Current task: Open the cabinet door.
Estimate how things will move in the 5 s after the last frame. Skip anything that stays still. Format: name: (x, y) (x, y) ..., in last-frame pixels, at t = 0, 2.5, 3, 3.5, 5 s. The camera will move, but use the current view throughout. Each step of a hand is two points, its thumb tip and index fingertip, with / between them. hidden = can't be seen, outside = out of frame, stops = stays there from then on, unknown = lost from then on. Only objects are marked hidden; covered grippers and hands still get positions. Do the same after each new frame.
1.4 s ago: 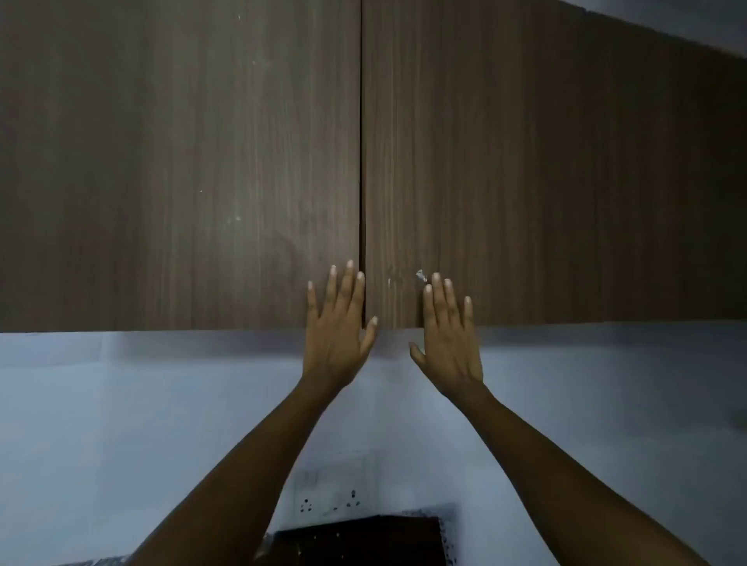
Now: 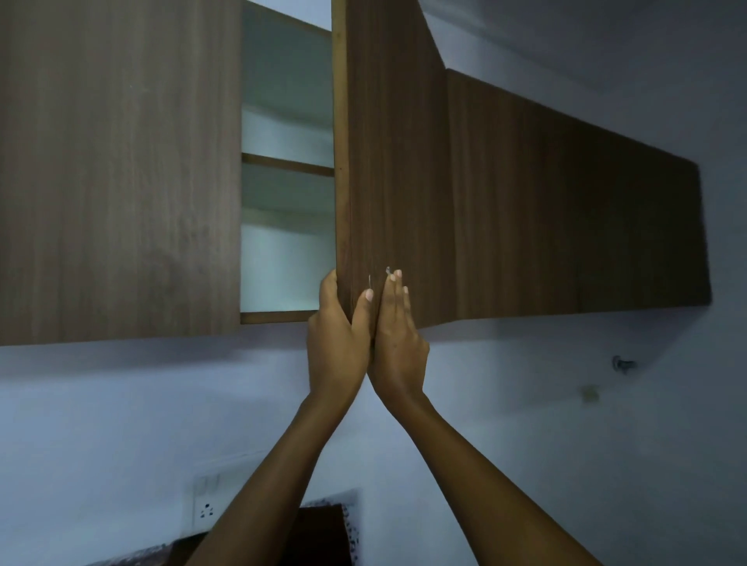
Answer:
wooden cabinet door: (394, 163) (570, 179) (463, 189) stops
wooden cabinet door: (117, 169) (117, 169) (117, 169) (117, 169) (5, 131)
left hand: (365, 287)/(341, 261) (614, 301)/(563, 268) (369, 297)/(345, 268) (210, 336)/(206, 291) (223, 337)/(159, 287)
right hand: (356, 322)/(390, 273) (590, 333)/(595, 333) (399, 312)/(402, 311) (225, 283)/(249, 267) (184, 265)/(201, 272)

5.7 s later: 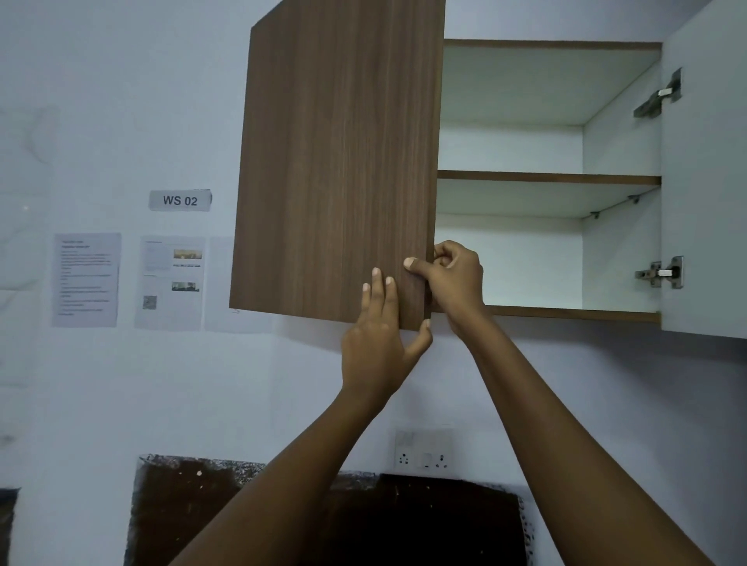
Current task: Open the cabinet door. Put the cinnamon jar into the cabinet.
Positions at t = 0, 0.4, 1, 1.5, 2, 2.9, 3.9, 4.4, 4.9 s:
wooden cabinet door: (338, 163) (281, 148) (110, 107) outside outside outside hidden hidden hidden
left hand: (428, 319)/(389, 283) (360, 319)/(332, 265) (144, 314)/(157, 248) outside/(51, 271) outside outside outside outside outside
right hand: (407, 257)/(423, 265) (344, 242)/(369, 250) (159, 214)/(180, 215) outside/(27, 196) outside outside outside outside outside

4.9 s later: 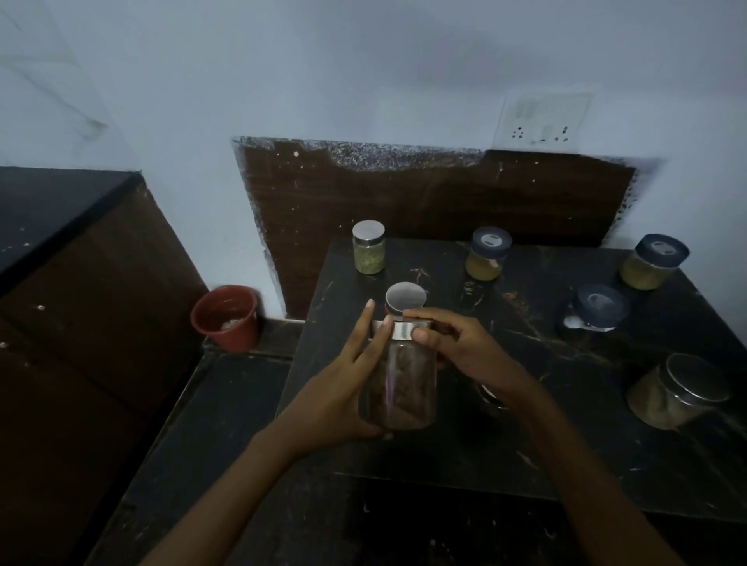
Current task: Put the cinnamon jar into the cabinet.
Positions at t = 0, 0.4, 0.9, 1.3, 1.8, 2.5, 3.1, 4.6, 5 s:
glass cinnamon jar with steel lid: (404, 376) (427, 335) (441, 347) (445, 345) (453, 348) (456, 351) (453, 341) (531, 127) outside
left hand: (399, 432)/(388, 313) (417, 402)/(405, 264) (439, 424)/(431, 267) (437, 418)/(427, 270) (448, 421)/(434, 272) (456, 426)/(435, 271) (454, 414)/(429, 265) (500, 229)/(492, 37) outside
right hand: (412, 331)/(401, 311) (453, 386)/(457, 255) (451, 420)/(460, 269) (462, 420)/(473, 268) (471, 426)/(477, 270) (467, 421)/(474, 269) (463, 416)/(472, 268) (521, 237)/(581, 26) outside

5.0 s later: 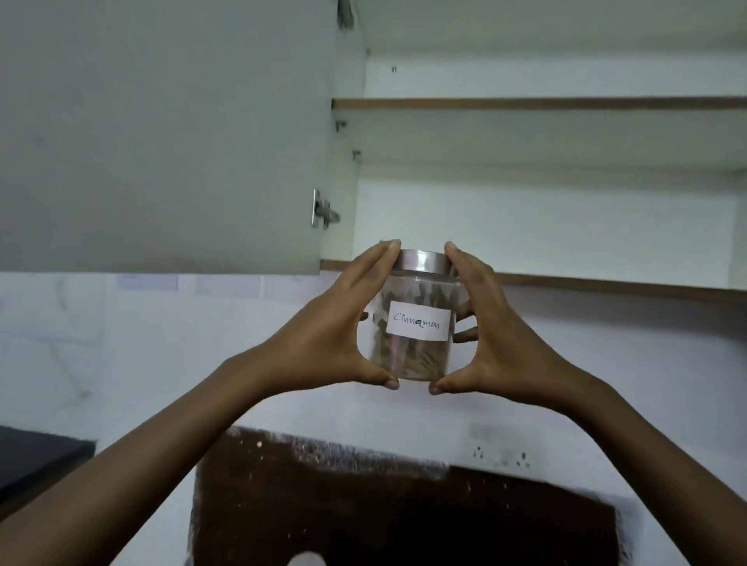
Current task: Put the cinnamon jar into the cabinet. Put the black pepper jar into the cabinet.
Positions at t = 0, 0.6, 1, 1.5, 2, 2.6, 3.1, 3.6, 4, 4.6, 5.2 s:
glass cinnamon jar with steel lid: (416, 316) (373, 218) (368, 229) (361, 228) (355, 224) stops
left hand: (404, 384)/(399, 238) (366, 258)/(362, 171) (363, 261)/(355, 186) (357, 249)/(346, 184) (387, 326)/(393, 279) outside outside outside outside outside outside
right hand: (428, 394)/(444, 244) (383, 262)/(386, 176) (371, 252)/(379, 196) (353, 250)/(384, 196) (382, 333)/(390, 281) outside outside outside outside outside outside

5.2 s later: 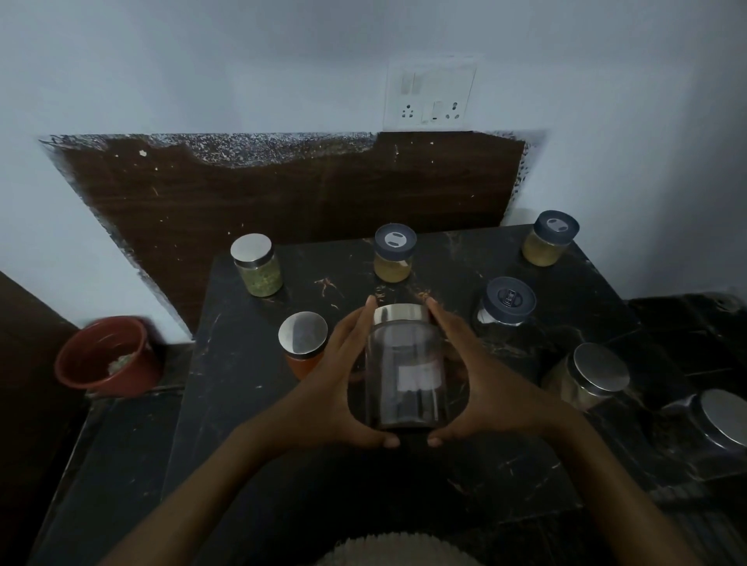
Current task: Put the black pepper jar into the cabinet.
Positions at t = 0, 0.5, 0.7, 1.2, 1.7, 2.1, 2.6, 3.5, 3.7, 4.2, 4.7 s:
glass black pepper jar with steel lid: (405, 368) (406, 368) (404, 368) (400, 369) (392, 361) (367, 351) (400, 41) hidden hidden outside outside
left hand: (396, 440)/(374, 299) (403, 446)/(378, 297) (405, 438)/(385, 299) (401, 443)/(376, 298) (388, 439)/(372, 297) (361, 425)/(356, 279) (384, 214)/outside unknown
right hand: (422, 441)/(425, 296) (424, 438)/(423, 298) (423, 438)/(425, 292) (428, 443)/(419, 297) (431, 437)/(417, 290) (409, 432)/(405, 277) (428, 215)/outside unknown

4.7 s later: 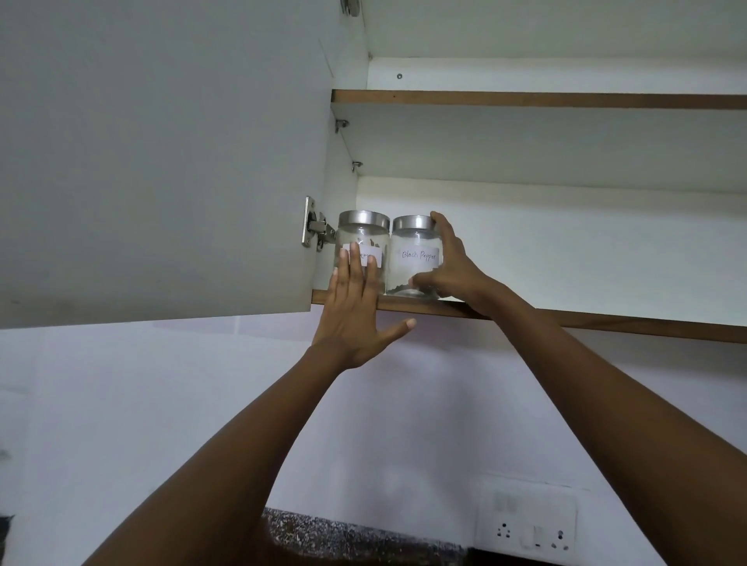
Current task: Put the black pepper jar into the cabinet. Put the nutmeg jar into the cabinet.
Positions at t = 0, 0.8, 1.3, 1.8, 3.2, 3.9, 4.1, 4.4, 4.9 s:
left hand: (416, 318)/(371, 251) (583, 551)/(575, 473) unknown
right hand: (412, 281)/(431, 216) (562, 525)/(579, 421) unknown

